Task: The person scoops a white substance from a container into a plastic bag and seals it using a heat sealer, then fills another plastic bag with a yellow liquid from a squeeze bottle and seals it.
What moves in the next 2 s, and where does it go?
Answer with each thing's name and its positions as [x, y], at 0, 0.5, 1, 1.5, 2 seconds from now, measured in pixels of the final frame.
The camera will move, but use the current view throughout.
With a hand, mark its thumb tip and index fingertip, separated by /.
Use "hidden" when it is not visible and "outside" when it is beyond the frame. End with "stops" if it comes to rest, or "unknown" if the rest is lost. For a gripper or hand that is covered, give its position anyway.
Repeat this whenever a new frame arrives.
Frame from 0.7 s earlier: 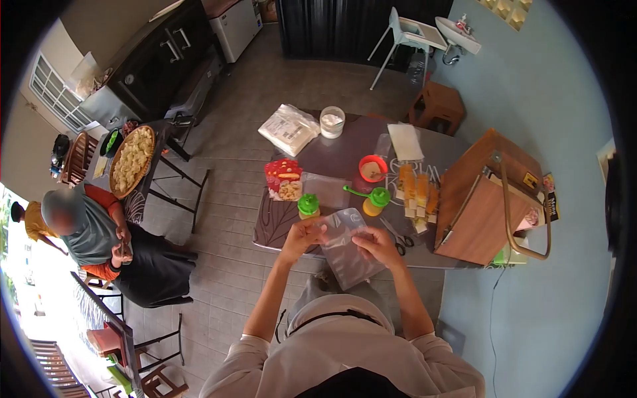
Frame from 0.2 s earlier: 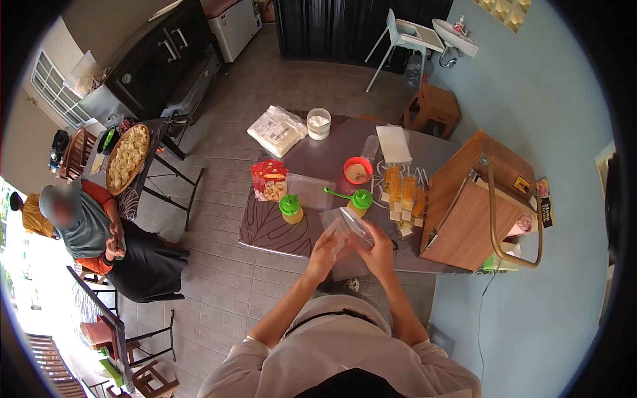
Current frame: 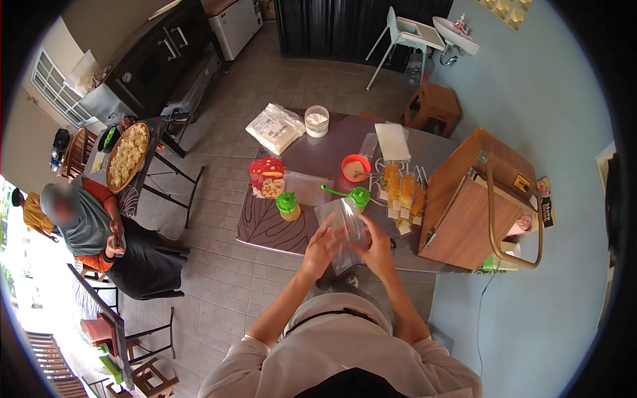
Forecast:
small clear plastic bag: [342, 232] [343, 233] [346, 234] [352, 245] [354, 245]
left hand: [330, 229]/[335, 216] [338, 233]/[348, 223] [325, 232]/[348, 221] [343, 228]/[342, 218] [337, 224]/[339, 221]
right hand: [355, 243]/[360, 217] [348, 249]/[349, 228] [349, 247]/[351, 234] [360, 244]/[357, 241] [364, 243]/[360, 237]

